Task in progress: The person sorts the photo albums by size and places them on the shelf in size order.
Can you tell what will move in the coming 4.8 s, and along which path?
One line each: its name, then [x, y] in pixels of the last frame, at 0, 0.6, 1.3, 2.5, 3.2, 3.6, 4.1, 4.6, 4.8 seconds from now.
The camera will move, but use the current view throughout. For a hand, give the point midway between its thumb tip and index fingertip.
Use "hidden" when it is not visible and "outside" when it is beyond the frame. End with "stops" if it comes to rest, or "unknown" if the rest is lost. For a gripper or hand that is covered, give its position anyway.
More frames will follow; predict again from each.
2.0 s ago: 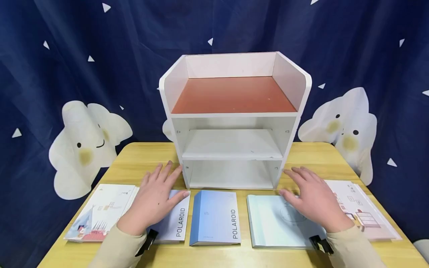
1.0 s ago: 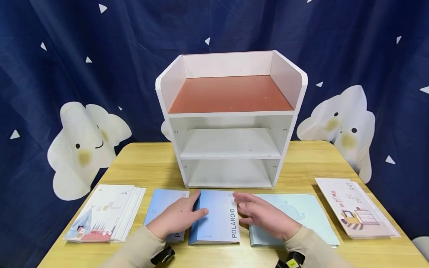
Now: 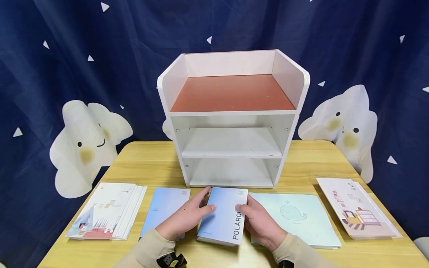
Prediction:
blue Polaroid photo album: [223, 215] [225, 209] [226, 182] [198, 116] [191, 110] [195, 107] [194, 104] [196, 99] [197, 99]
left hand: [211, 195] [209, 194] [206, 178] [168, 128] [162, 122] stops
right hand: [232, 202] [238, 194] [245, 172] [236, 119] [218, 143] [216, 135] [221, 138] [215, 138] [216, 137]

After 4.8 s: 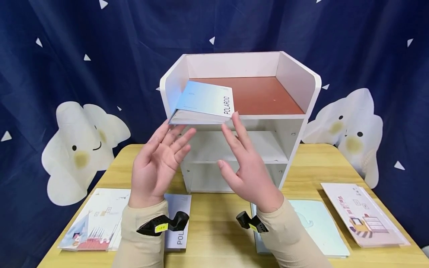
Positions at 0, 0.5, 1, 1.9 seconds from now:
left hand: [164, 125] [178, 136] [182, 134] [183, 130]
right hand: [222, 142] [222, 145] [214, 142] [210, 143]

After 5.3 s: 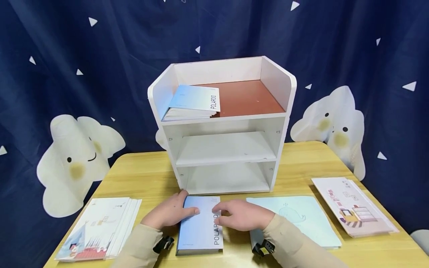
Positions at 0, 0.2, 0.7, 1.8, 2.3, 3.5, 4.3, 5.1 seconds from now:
blue Polaroid photo album: [200, 223] [198, 224] [196, 227] [218, 190] [224, 188] [260, 124] [261, 109] [256, 103]
left hand: [192, 204] [192, 204] [193, 203] [198, 187] [204, 185] [232, 125] [237, 127] [239, 138]
right hand: [212, 217] [210, 216] [209, 216] [239, 177] [247, 168] [307, 150] [234, 156] [267, 135]

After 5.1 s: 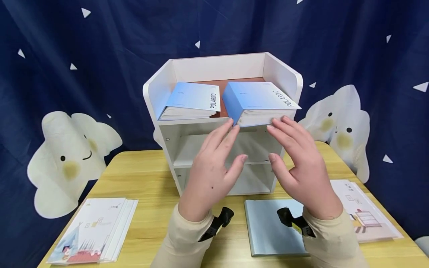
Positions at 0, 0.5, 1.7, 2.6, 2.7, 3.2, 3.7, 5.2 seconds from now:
blue Polaroid photo album: [259, 103] [259, 97] [256, 94] stops
light blue whale photo album: [285, 226] [285, 226] [285, 226] [285, 226] [285, 226] [285, 226] [284, 227] [224, 228]
left hand: [240, 140] [239, 135] [240, 132] [226, 161] [224, 171] [223, 205] [218, 206] [200, 200]
right hand: [270, 139] [260, 140] [254, 141] [255, 151] [254, 160] [253, 222] [253, 225] [205, 222]

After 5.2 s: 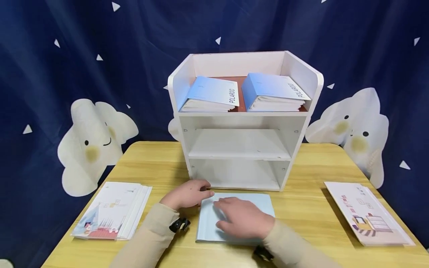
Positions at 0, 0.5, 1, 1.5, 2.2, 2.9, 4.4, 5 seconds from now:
light blue whale photo album: [237, 217] [238, 218] [237, 217] [238, 215] [240, 214] [241, 205] [243, 162] [245, 157]
left hand: [211, 192] [200, 198] [205, 202] [212, 203] [213, 198] [213, 190] [208, 166] [210, 165]
right hand: [215, 213] [276, 192] [275, 196] [268, 198] [269, 200] [267, 202] [292, 174] [238, 203]

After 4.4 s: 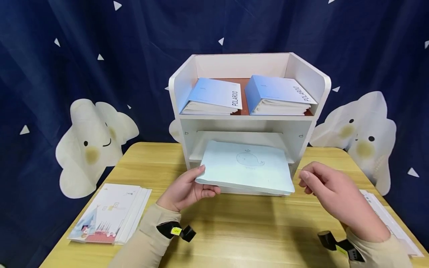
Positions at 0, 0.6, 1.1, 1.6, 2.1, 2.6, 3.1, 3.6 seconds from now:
light blue whale photo album: [245, 167] [248, 161] [249, 153] [249, 151] [247, 147] [244, 142] stops
left hand: [209, 170] [212, 169] [224, 182] [223, 185] [218, 186] [215, 183] unknown
right hand: [297, 180] [240, 209] [235, 200] [262, 186] [264, 191] [258, 189] [259, 187] [256, 198]

